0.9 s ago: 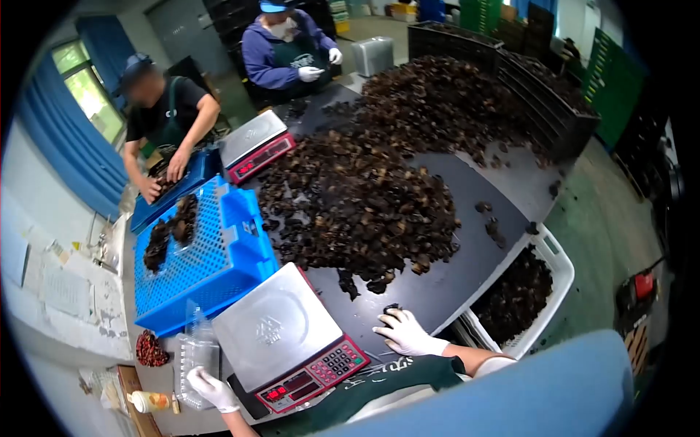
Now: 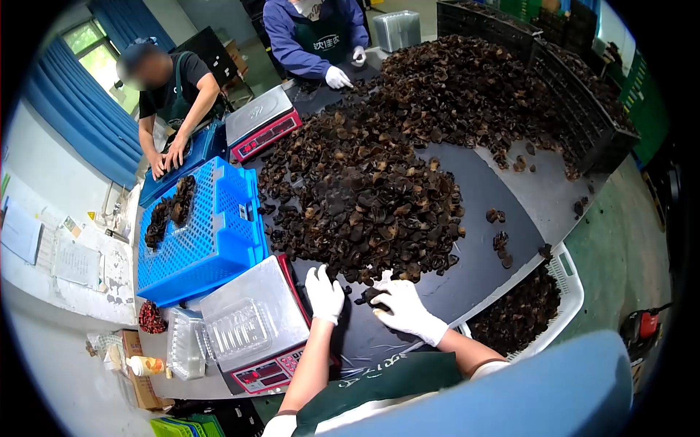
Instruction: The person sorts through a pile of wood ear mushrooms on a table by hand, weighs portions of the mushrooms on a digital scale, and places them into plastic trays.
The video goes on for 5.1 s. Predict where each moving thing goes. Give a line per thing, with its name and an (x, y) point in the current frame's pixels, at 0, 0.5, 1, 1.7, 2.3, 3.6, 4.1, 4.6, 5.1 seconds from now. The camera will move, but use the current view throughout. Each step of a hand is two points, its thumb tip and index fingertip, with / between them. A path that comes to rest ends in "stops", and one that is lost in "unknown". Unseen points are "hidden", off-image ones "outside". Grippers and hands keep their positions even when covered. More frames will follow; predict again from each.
handful of wood ear mushrooms: (370, 295) (388, 324) (384, 320) (385, 314) (381, 311) (384, 307) (380, 310) stops
left hand: (336, 283)/(327, 270) (380, 334)/(373, 316) (370, 344)/(363, 327) (363, 287)/(360, 275) (348, 324)/(343, 310) (362, 291)/(366, 280) (367, 283)/(373, 272) (369, 274)/(369, 265) (376, 322)/(367, 302)
right hand: (377, 312)/(376, 301) (346, 278)/(349, 272) (346, 279)/(350, 275) (487, 282)/(489, 269) (399, 326)/(399, 315) (405, 306)/(407, 283) (396, 295)/(392, 282) (485, 278)/(465, 275) (391, 346)/(387, 302)

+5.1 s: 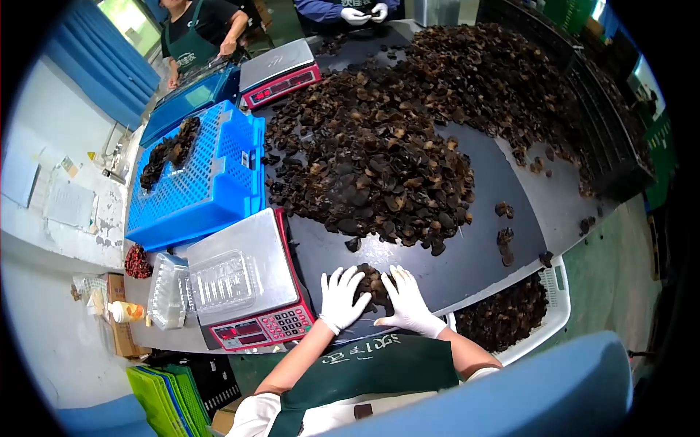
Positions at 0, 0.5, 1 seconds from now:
handful of wood ear mushrooms: (373, 287) (353, 281) (200, 286)
left hand: (366, 295)/(361, 272) (349, 272)/(346, 269) (187, 275)/(189, 273)
right hand: (378, 323)/(382, 275) (343, 287)/(339, 268) (201, 299)/(182, 269)

